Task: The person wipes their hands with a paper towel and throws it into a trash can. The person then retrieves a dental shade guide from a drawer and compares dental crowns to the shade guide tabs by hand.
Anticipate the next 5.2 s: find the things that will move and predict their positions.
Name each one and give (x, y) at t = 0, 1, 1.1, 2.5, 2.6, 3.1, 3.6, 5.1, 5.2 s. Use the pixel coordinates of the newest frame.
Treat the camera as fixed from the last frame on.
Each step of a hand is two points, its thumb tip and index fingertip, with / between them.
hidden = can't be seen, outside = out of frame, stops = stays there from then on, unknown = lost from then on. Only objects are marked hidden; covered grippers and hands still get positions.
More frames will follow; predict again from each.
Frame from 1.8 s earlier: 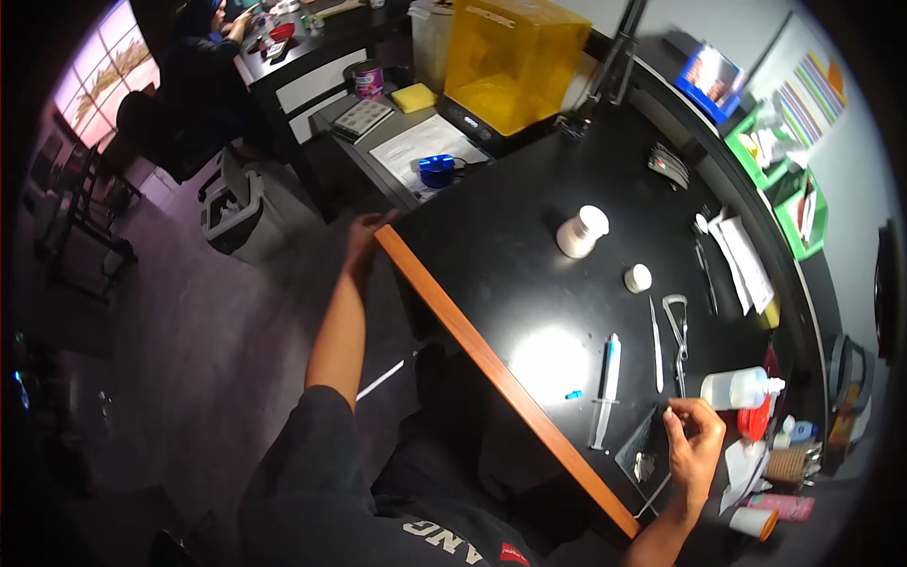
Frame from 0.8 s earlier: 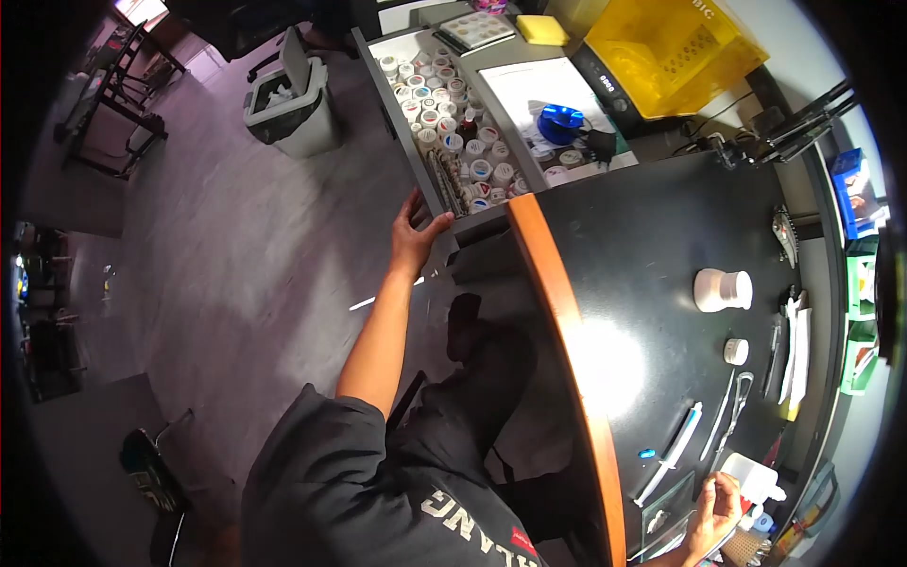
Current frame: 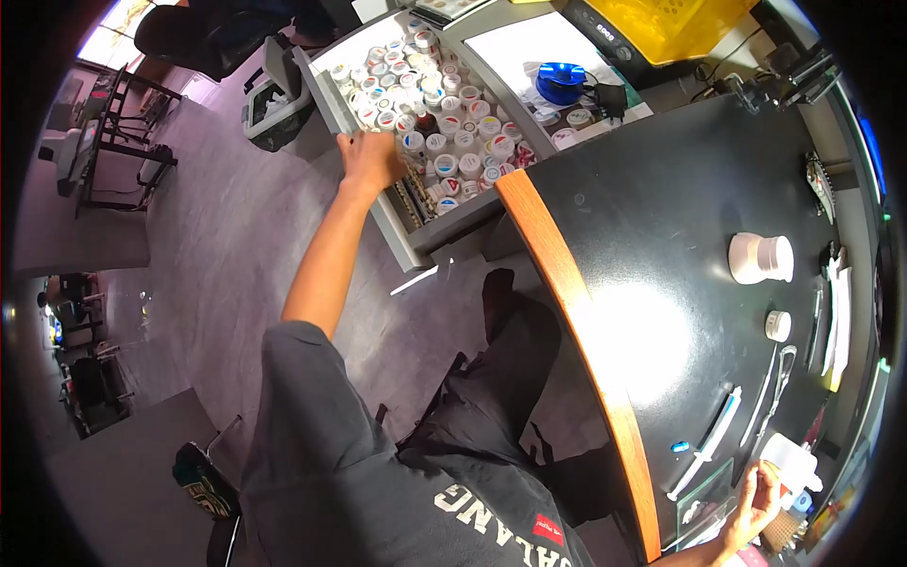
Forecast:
white dental shade guide: (408, 198) (398, 197) (398, 196) (798, 417) (800, 420) (788, 416) (785, 428) (776, 455) (770, 472)
left hand: (394, 162)/(392, 152) (398, 170)/(392, 164) (392, 171)/(392, 165) (821, 402)/(817, 384) (816, 396)/(805, 394) (807, 391)/(792, 386) (801, 399)/(788, 395) (779, 437)/(774, 419) (760, 468)/(780, 420)
right hand: (752, 476)/(758, 467) (749, 481)/(755, 474) (748, 482)/(754, 474) (728, 491)/(736, 479) (726, 494)/(735, 485) (725, 494)/(735, 482) (759, 490)/(769, 477) (767, 493)/(775, 479) (761, 501)/(771, 488)

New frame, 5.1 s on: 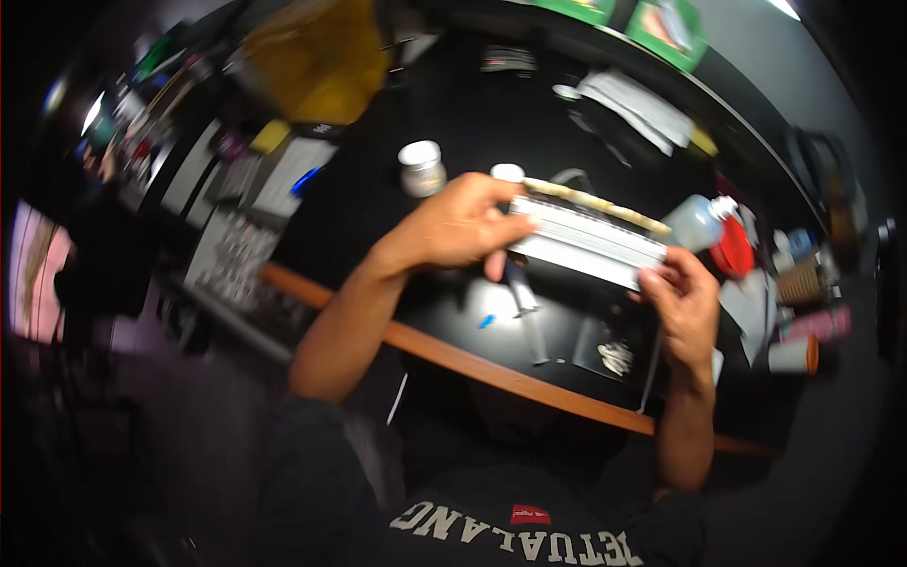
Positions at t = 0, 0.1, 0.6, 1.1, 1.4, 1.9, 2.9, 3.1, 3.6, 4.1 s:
white dental shade guide: (588, 241) (593, 256) (454, 411) (246, 319) (281, 325) hidden hidden hidden hidden hidden
gray drawer of small jars: (227, 269) (227, 269) (227, 269) (227, 269) (227, 269) (227, 269) (227, 269) (227, 269) (242, 287) (245, 294)
left hand: (533, 230)/(535, 227) (522, 264)/(512, 222) (426, 426)/(427, 408) (242, 320)/(237, 326) (266, 311)/(247, 308) (282, 315)/(269, 306) (284, 315)/(278, 315) (276, 321)/(276, 319) (285, 328)/(283, 323) (275, 328)/(264, 322)
right hand: (642, 271)/(643, 254) (651, 283)/(653, 264) (601, 380)/(600, 333) (625, 325)/(622, 305) (617, 316)/(613, 302) (617, 316)/(609, 303) (620, 310)/(613, 301) stops

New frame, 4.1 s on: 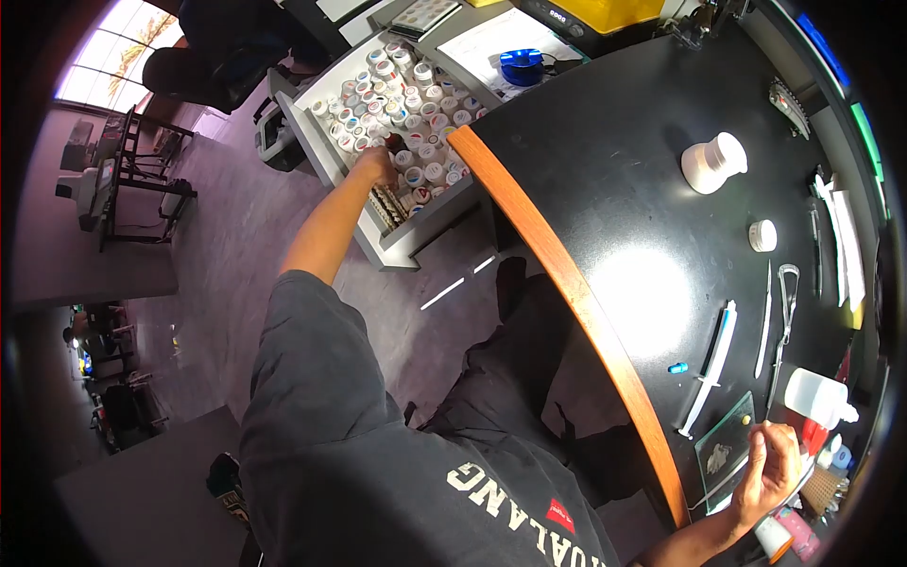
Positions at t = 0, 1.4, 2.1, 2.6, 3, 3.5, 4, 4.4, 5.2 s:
gray dental shade guide: (388, 203) (682, 396) (694, 424) (690, 419) (693, 430) (695, 430) (695, 432) (693, 435) (678, 476)
left hand: (393, 187)/(382, 173) (666, 446)/(690, 365) (693, 468)/(723, 420) (689, 459)/(716, 421) (695, 470)/(724, 420) (697, 464)/(719, 423) (700, 465)/(719, 425) (697, 468)/(722, 430) (650, 532)/(680, 490)
right hand: (760, 436)/(763, 426) (744, 467)/(754, 454) (731, 468)/(743, 450) (735, 463)/(740, 447) (740, 460)/(744, 446) (739, 463)/(744, 448) (738, 461)/(743, 446) (739, 458)/(742, 444) (690, 506)/(716, 491)

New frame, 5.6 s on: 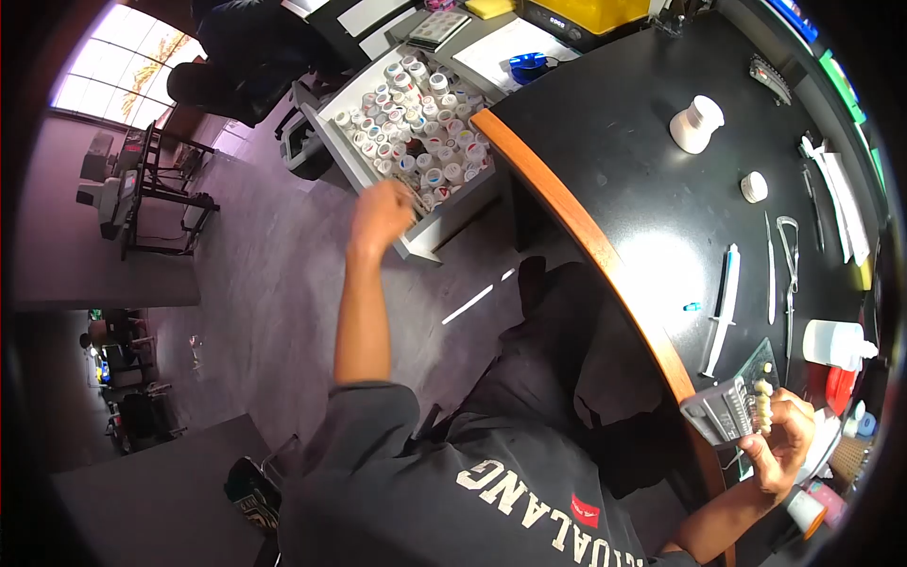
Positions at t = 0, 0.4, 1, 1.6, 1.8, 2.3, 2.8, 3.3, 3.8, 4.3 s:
white dental shade guide: (417, 201) (406, 202) (409, 202) (378, 121) (611, 160) (718, 251) (727, 222) (701, 205) (680, 211) (659, 194)
gray dental shade guide: (727, 410) (751, 413) (764, 407) (727, 389) (689, 434) (677, 447) (675, 451) (683, 425) (706, 391) (755, 329)
left hand: (409, 199)/(408, 198) (395, 185)/(384, 174) (402, 185)/(393, 180) (361, 94)/(367, 70) (523, 112)/(555, 65) (700, 255)/(731, 240) (633, 214)/(639, 135) (630, 228)/(634, 158) (628, 225)/(637, 164) (598, 177)/(590, 147)
right hand: (737, 444)/(762, 421) (754, 439)/(775, 395) (762, 437)/(779, 397) (757, 428)/(766, 413) (731, 452)/(737, 433) (721, 460)/(723, 443) (719, 462)/(723, 445) (726, 441)/(734, 427) (739, 424)/(753, 408) (776, 380)/(782, 370)

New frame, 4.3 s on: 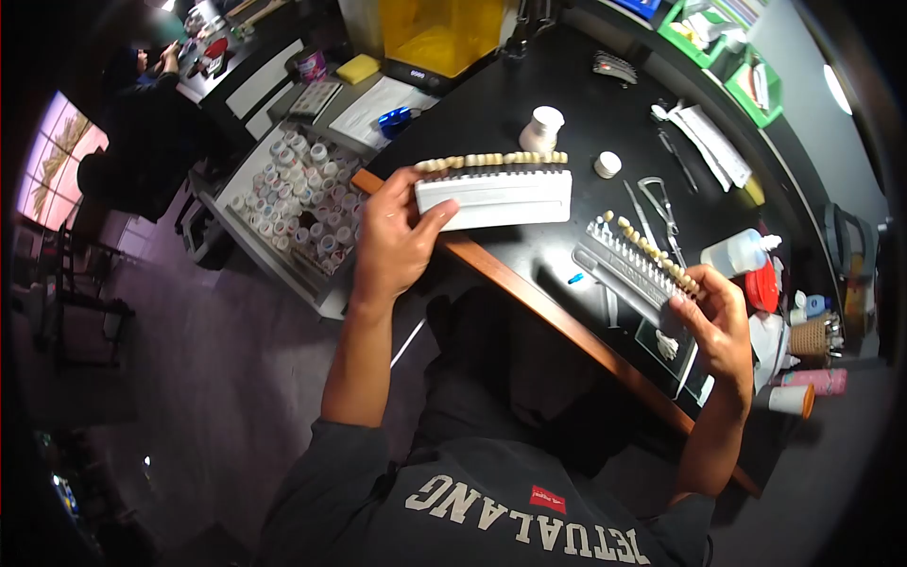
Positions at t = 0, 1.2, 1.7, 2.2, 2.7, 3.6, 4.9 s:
white dental shade guide: (493, 193) (580, 345) (570, 345) (549, 345) (515, 321) (572, 293) (602, 311)
gray dental shade guide: (633, 271) (521, 287) (508, 286) (481, 291) (440, 290) (279, 266) hidden
single shade tab: hidden hidden (569, 285) (596, 268) (573, 381) (631, 349) (642, 369)
left hand: (457, 199)/(447, 179) (547, 301)/(553, 297) (545, 313)/(546, 304) (518, 314)/(522, 310) (482, 311)/(481, 311) (278, 282)/(261, 265) (361, 257)/(364, 246)
right hand: (671, 300)/(674, 291) (609, 291)/(596, 286) (572, 286)/(570, 290) (631, 240)/(617, 251) (583, 346)/(585, 352) (645, 324)/(639, 327) (659, 349)/(658, 348)

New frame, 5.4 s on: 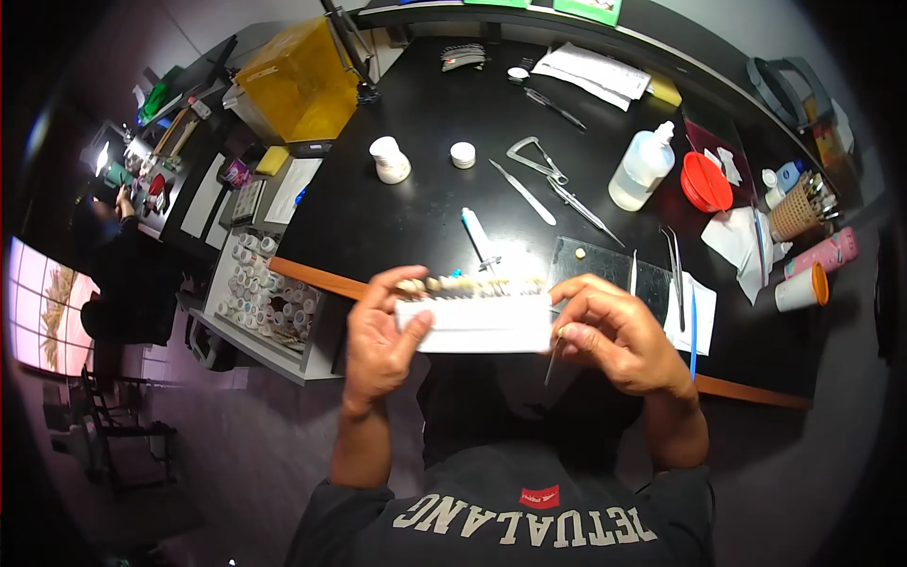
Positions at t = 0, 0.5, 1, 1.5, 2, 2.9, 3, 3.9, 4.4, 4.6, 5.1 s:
white dental shade guide: (472, 318) (384, 224) (411, 215) (411, 214) stops
single shade tab: (553, 357) (675, 341) (733, 328) hidden hidden (724, 339) (706, 333) (725, 325) (738, 316) (745, 316) (721, 315)
blue plastic spatula: (693, 332) (693, 332) (693, 332) (693, 332) (693, 332) (707, 330) (690, 320) (673, 300) (673, 300) (673, 300) hidden
folded white paper towel: (690, 313) (690, 313) (690, 313) (690, 313) (690, 313) (690, 313) (690, 313) (690, 314) (709, 309) (718, 303) (656, 305)
left hand: (431, 312)/(417, 267) (353, 230)/(339, 204) (381, 221)/(364, 199) (380, 221)/(368, 201) (371, 221)/(363, 206) (371, 225)/(366, 211) stops
right hand: (567, 331)/(562, 334) (688, 321)/(679, 325) (739, 315)/(730, 316) (725, 294)/(721, 294) (734, 303)/(728, 304) (703, 335)/(709, 343) (684, 325)/(690, 332) (713, 314)/(715, 324) (726, 304)/(731, 317) (735, 302)/(740, 316) (691, 300)/(696, 311)

